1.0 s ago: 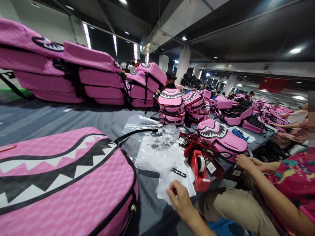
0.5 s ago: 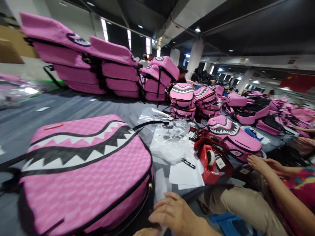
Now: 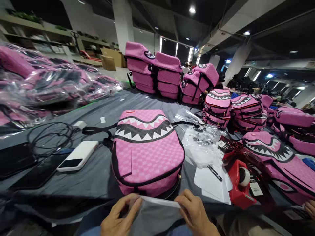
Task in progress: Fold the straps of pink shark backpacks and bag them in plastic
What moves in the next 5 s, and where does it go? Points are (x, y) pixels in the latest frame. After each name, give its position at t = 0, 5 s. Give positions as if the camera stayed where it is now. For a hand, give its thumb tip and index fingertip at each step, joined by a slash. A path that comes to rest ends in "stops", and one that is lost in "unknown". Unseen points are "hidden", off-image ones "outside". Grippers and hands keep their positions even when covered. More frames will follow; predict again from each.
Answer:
translucent white wrapping sheet: (157, 215) (135, 184)
left hand: (142, 198)/(135, 197) (120, 184)/(120, 169)
right hand: (177, 206)/(172, 204) (166, 173)/(156, 165)

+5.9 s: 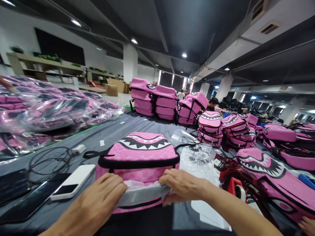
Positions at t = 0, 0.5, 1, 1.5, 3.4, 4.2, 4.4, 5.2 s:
pink shark backpack: (139, 164) (142, 169) (144, 174) stops
translucent white wrapping sheet: (143, 194) (150, 211) (154, 223) (153, 226) (155, 225) outside (161, 224) (164, 218)
left hand: (113, 192)/(128, 192) (123, 212)/(135, 213) (140, 229)/(144, 218) outside/(140, 233) unknown
right hand: (159, 206)/(157, 188) (165, 203)/(162, 201) (165, 215)/(164, 213) (164, 215)/(163, 210) (163, 204)/(162, 209) (173, 226)/(168, 220) (171, 227)/(170, 218) (175, 195)/(174, 202)

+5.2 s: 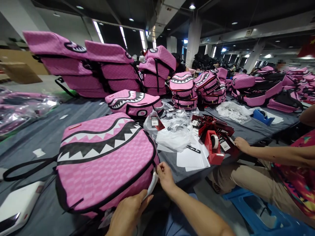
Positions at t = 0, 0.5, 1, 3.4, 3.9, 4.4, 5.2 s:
pink shark backpack: (107, 164) (110, 163) (114, 157) stops
translucent white wrapping sheet: (152, 186) (134, 205) (141, 194) (153, 184) (152, 185) (153, 184) (156, 179)
left hand: (148, 196)/(145, 204) (98, 220)/(114, 212) (115, 209)/(126, 198) (154, 195)/(152, 189) (160, 206)/(153, 188) (159, 192)/(156, 191) (157, 191)/(158, 187)
right hand: (157, 165)/(159, 170) (146, 201)/(147, 191) (150, 188)/(148, 186) (184, 176)/(183, 182) (163, 198)/(163, 201) (156, 192)/(159, 196) (148, 188)/(153, 187)

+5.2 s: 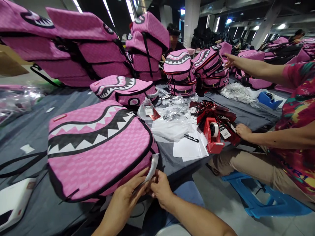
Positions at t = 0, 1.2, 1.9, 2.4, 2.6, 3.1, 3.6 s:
pink shark backpack: (102, 152) (102, 152) (102, 152) (102, 152) (102, 152) (101, 147) (112, 144)
translucent white wrapping sheet: (152, 170) (150, 169) (152, 168) (149, 168) (142, 172) (112, 190) (71, 212)
left hand: (150, 185)/(153, 179) (142, 195)/(152, 182) (148, 181)/(148, 187) (153, 179)/(151, 184) (141, 189)/(141, 182) (94, 194)/(119, 184) (57, 158)/(49, 160)
right hand: (141, 182)/(149, 178) (162, 180)/(156, 176) (157, 159)/(159, 154) (156, 151)/(156, 155) (157, 151)/(158, 154) (142, 172)/(140, 176) (158, 149)/(159, 146)

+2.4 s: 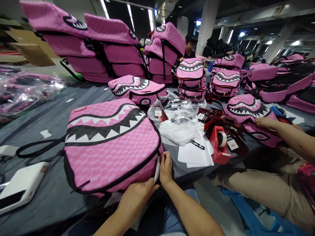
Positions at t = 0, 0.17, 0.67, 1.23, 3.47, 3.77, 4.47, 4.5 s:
pink shark backpack: (112, 147) (112, 147) (112, 143) (120, 141) (94, 158) stops
translucent white wrapping sheet: (157, 170) (155, 172) (135, 180) (82, 224) stops
translucent white wrapping sheet: hidden hidden hidden hidden (187, 154) (184, 155) (162, 193) (162, 196)
left hand: (156, 182)/(154, 186) (145, 190)/(146, 183) (100, 188)/(124, 182) (75, 148)/(67, 149) unknown
right hand: (162, 153)/(161, 158) (163, 154)/(163, 157) (147, 173)/(145, 177) (164, 152)/(165, 149) (191, 152)/(193, 154) (185, 150)/(190, 152) (163, 185)/(165, 191) (162, 188)/(163, 194)

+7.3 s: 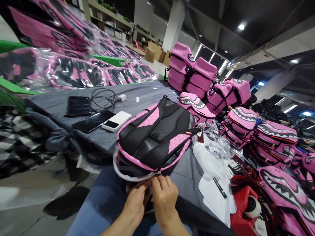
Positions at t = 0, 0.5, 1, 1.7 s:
translucent white wrapping sheet: (149, 195) (154, 187) (152, 188) (151, 191)
left hand: (152, 180)/(150, 177) (156, 180)/(152, 178) (154, 181)/(149, 178) (157, 176)/(155, 176)
right hand: (156, 179)/(152, 178) (159, 189)/(155, 189) (160, 176)/(156, 180) (159, 177)/(157, 182)

